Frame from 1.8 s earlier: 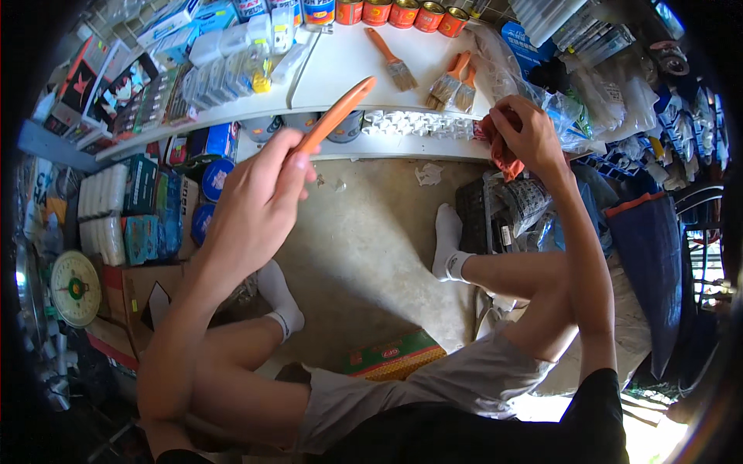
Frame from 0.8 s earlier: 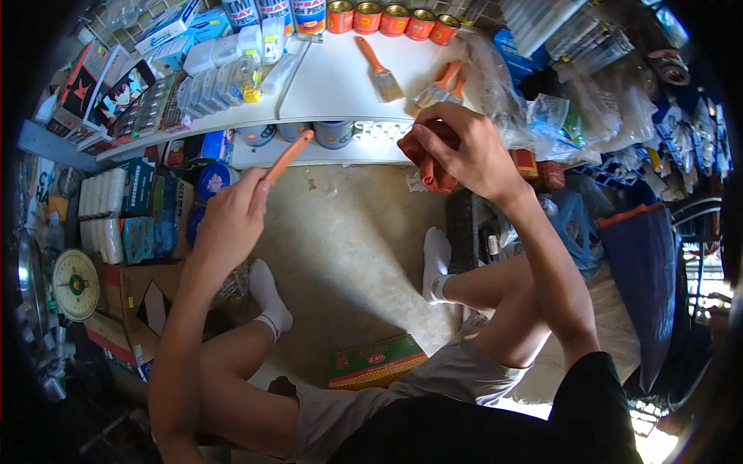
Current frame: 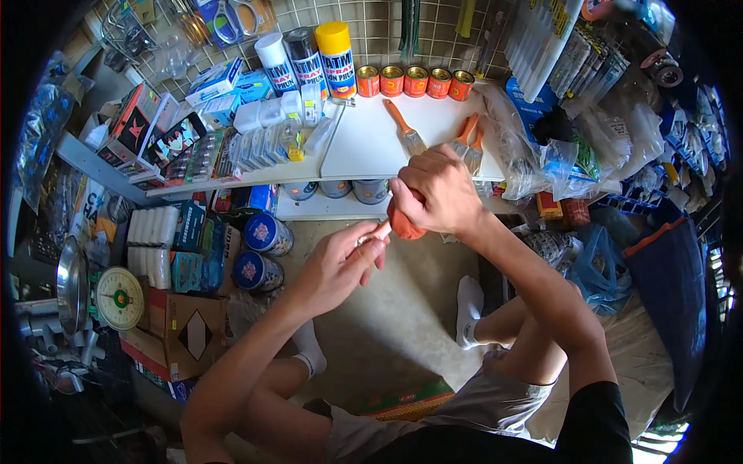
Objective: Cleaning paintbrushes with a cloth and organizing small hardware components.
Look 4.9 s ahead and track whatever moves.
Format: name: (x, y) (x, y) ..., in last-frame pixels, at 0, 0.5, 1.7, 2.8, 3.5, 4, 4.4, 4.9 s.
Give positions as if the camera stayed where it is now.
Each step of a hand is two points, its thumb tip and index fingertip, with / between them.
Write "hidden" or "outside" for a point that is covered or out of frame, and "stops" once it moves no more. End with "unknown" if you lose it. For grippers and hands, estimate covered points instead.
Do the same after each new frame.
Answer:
orange-handled paintbrush: (381, 231) (372, 224) (371, 256) (374, 264) (376, 262) (382, 270) (378, 249) (382, 244)
red-orange cloth: (405, 220) (396, 221) (413, 271) (387, 257) (418, 281) (407, 291) (410, 270) (424, 270)
left hand: (381, 243)/(391, 241) (370, 234)/(382, 236) (361, 255)/(359, 248) (376, 254)/(376, 265) (363, 255)/(361, 257) (372, 271)/(370, 265) (365, 252)/(366, 244) (368, 247)/(366, 239)
right hand: (394, 188)/(408, 190) (372, 200)/(393, 196) (378, 270)/(389, 265) (391, 251)/(400, 241) (393, 256)/(385, 273) (387, 285)/(398, 279) (385, 266)/(392, 258) (398, 259)/(397, 256)

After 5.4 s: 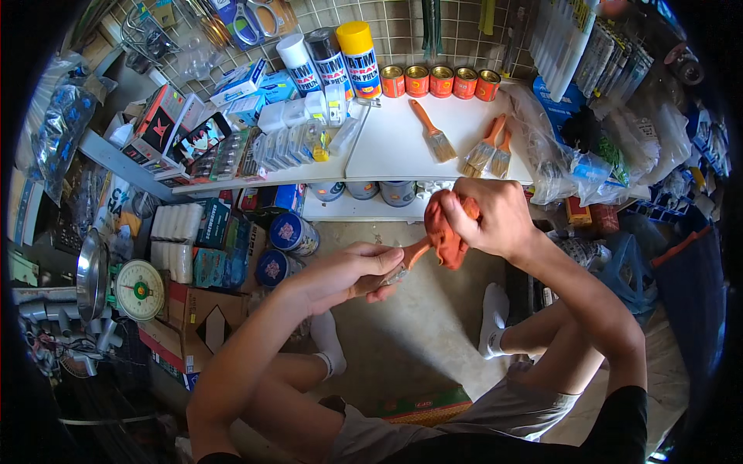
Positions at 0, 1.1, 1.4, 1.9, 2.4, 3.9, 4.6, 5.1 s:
orange-handled paintbrush: (412, 252) (411, 274) (417, 278) (402, 296) (387, 277) (380, 196) (395, 278) (385, 275)
red-orange cloth: (449, 227) (442, 275) (462, 299) (422, 290) (431, 300) (417, 224) (423, 283) (412, 284)
left hand: (394, 243)/(379, 253) (404, 280)/(385, 280) (405, 275)/(401, 272) (405, 286)/(401, 306) (375, 268)/(371, 263) (392, 233)/(348, 200) (376, 268)/(373, 254) (370, 270)/(365, 264)
right hand: (436, 204)/(456, 200) (425, 262)/(441, 271) (422, 271)/(426, 299) (421, 281)/(426, 272) (395, 297)/(410, 301) (400, 193)/(392, 212) (396, 285)/(393, 298) (396, 300)/(399, 296)

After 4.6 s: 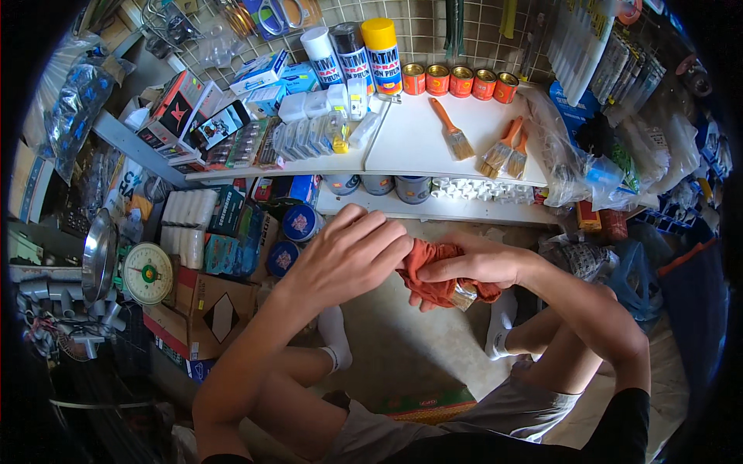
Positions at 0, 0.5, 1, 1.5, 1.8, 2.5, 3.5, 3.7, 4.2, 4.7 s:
orange-handled paintbrush: (416, 269) (406, 267) (420, 282) (407, 268) (408, 274) (404, 281) (404, 211) (416, 240) (417, 231) (407, 230)
red-orange cloth: (443, 275) (431, 276) (451, 294) (429, 270) (422, 278) (422, 280) (475, 163) (417, 231) (427, 217) (422, 214)
left hand: (396, 259)/(395, 244) (389, 261)/(385, 254) (401, 279)/(393, 267) (388, 271)/(367, 263) (394, 277)/(376, 272) (394, 283)/(378, 275) (388, 239)/(388, 252) (403, 244)/(413, 270) (406, 243)/(410, 274) (395, 247)/(396, 281)
right hand: (417, 275)/(411, 289) (415, 291)/(417, 288) (419, 304)/(419, 308) (431, 283)/(434, 263) (415, 284)/(416, 267) (405, 292)/(417, 270) (461, 164)/(469, 155) (418, 228)/(425, 205) (424, 214)/(434, 205) (418, 210)/(433, 202)

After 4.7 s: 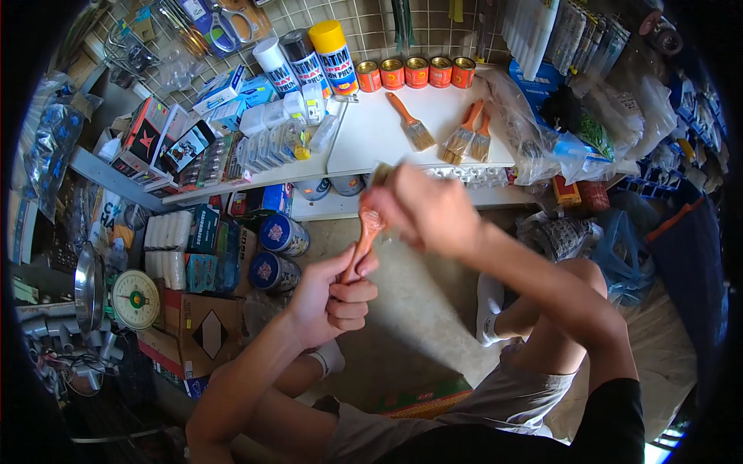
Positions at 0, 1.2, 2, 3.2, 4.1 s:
orange-handled paintbrush: (369, 226) (306, 197) (371, 176) (460, 124) (460, 124)
red-orange cloth: (381, 209) (431, 255) (414, 232) (442, 187) (391, 257)
orange-handled paintbrush: (411, 122) (411, 122) (411, 122) (411, 122) (353, 207)
left hand: (356, 244)/(360, 278) (338, 205)/(348, 197) (351, 200)/(351, 191) (333, 199)/(336, 188) (355, 207)/(365, 206)
right hand: (376, 205)/(391, 195) (389, 230)/(389, 227) (377, 181)/(371, 190) (428, 161)/(423, 158) (370, 241)/(374, 223)

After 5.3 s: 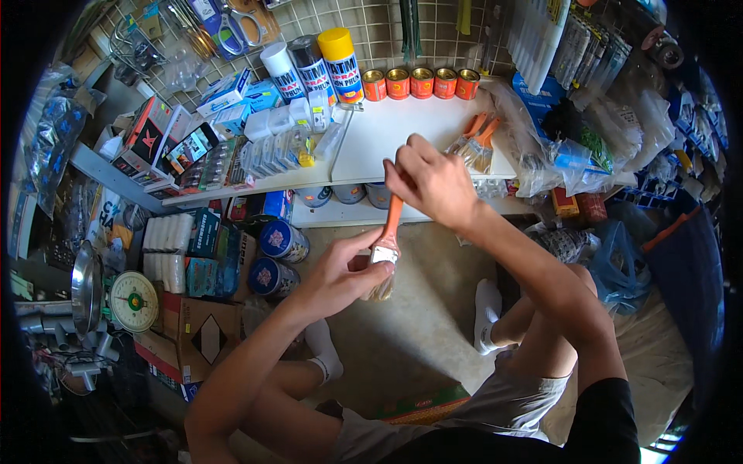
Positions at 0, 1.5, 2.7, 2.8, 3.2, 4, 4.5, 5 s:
red-orange cloth: (406, 182) (410, 175) (409, 186) (419, 176) (415, 181) (418, 189) (392, 220) (412, 192)
orange-handled paintbrush: (388, 238) (391, 235) (379, 212) (379, 204) (379, 206) (385, 209) (383, 216) (384, 217)
left hand: (391, 267)/(397, 232) (393, 258)/(400, 229) (366, 235)/(366, 209) (364, 228)/(364, 206) (362, 227)/(362, 205) (375, 230)/(378, 196) (376, 237)/(382, 225) (379, 236)/(385, 217)
right hand: (388, 181)/(400, 178) (386, 156)/(409, 159) (389, 153)/(408, 160) (398, 142)/(414, 152) (399, 145)/(412, 166) (408, 132)/(410, 150) (366, 205)/(392, 203) (387, 161)/(408, 170)

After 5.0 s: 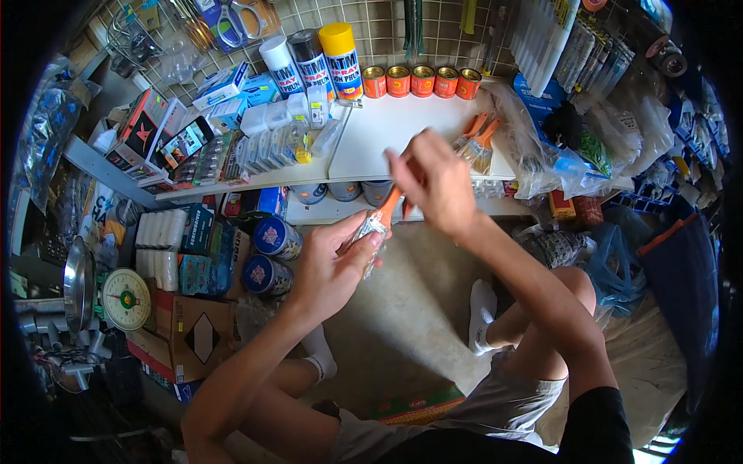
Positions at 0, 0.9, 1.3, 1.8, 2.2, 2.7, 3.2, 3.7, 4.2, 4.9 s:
red-orange cloth: (413, 191) (392, 223) (404, 248) (421, 174) (397, 237) (414, 182) (433, 178) (398, 243) (396, 243) (425, 230)
orange-handled paintbrush: (383, 216) (379, 197) (376, 208) (384, 211) (378, 208) (370, 209) (371, 205) (379, 215) (377, 218) (362, 225)
left hand: (379, 235)/(385, 216) (364, 221)/(376, 208) (366, 234)/(374, 215) (379, 234)/(386, 213) (370, 233)/(378, 215) (366, 229)/(374, 214) (366, 228)/(373, 210) (366, 235)/(370, 212) (367, 231)/(366, 215) (352, 231)/(361, 223)
right hand: (389, 159)/(411, 168) (359, 217)/(378, 204) (361, 216)/(380, 202) (400, 142)/(416, 142) (365, 220)/(378, 212) (387, 167)/(394, 163) (407, 126)/(410, 145) (376, 188)/(395, 204) (381, 185)/(380, 211) (397, 217)/(391, 200)

